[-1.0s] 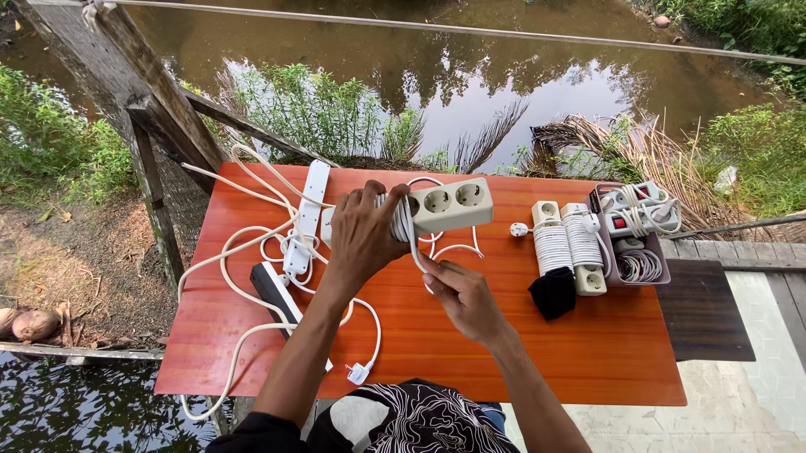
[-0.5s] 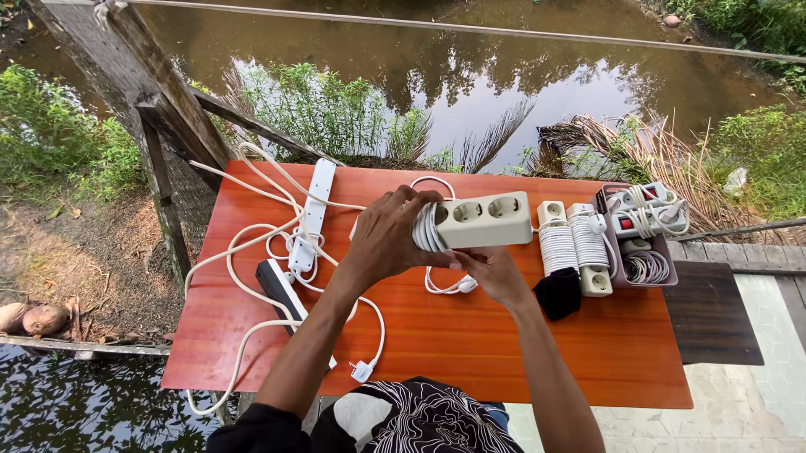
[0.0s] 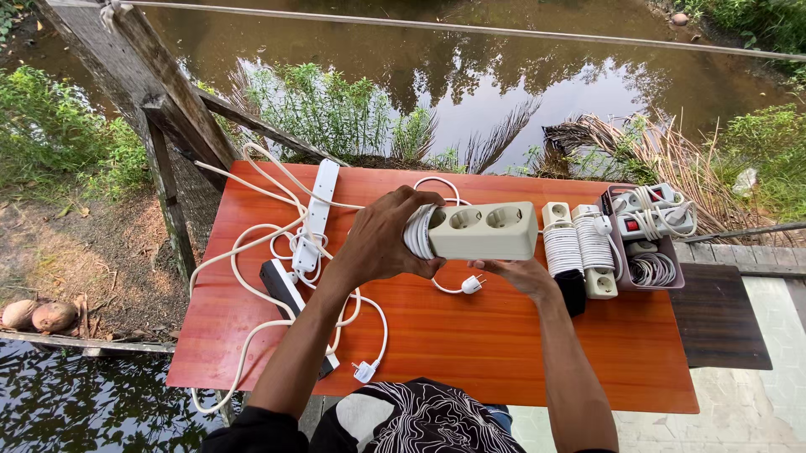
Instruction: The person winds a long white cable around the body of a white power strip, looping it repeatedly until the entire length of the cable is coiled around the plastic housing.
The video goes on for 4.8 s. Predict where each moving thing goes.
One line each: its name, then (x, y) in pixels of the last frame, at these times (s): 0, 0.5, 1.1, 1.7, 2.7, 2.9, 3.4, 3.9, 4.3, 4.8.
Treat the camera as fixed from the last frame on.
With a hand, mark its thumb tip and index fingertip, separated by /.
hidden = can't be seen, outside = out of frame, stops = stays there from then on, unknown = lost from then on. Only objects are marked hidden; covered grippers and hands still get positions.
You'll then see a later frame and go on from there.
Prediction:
cream power strip with white cable: (445, 233) (441, 265) (411, 238) (427, 219) (415, 216) (417, 218) (417, 218) (419, 268) (412, 276) (394, 226)
left hand: (436, 265)/(436, 206) (425, 298)/(452, 237) (412, 278)/(434, 205) (440, 239)/(419, 192) (442, 249)/(403, 194) (442, 257)/(404, 198) (432, 241)/(407, 201) (410, 298)/(428, 247) (402, 308)/(422, 260) (405, 252)/(407, 192)
right hand: (479, 261)/(475, 249) (467, 239)/(480, 231) (443, 240)/(452, 232) (438, 238)/(437, 213) (447, 244)/(440, 232) (449, 244)/(441, 234) (447, 256)/(441, 260) (445, 257)/(433, 259) (447, 246)/(470, 240) (415, 235)/(421, 227)

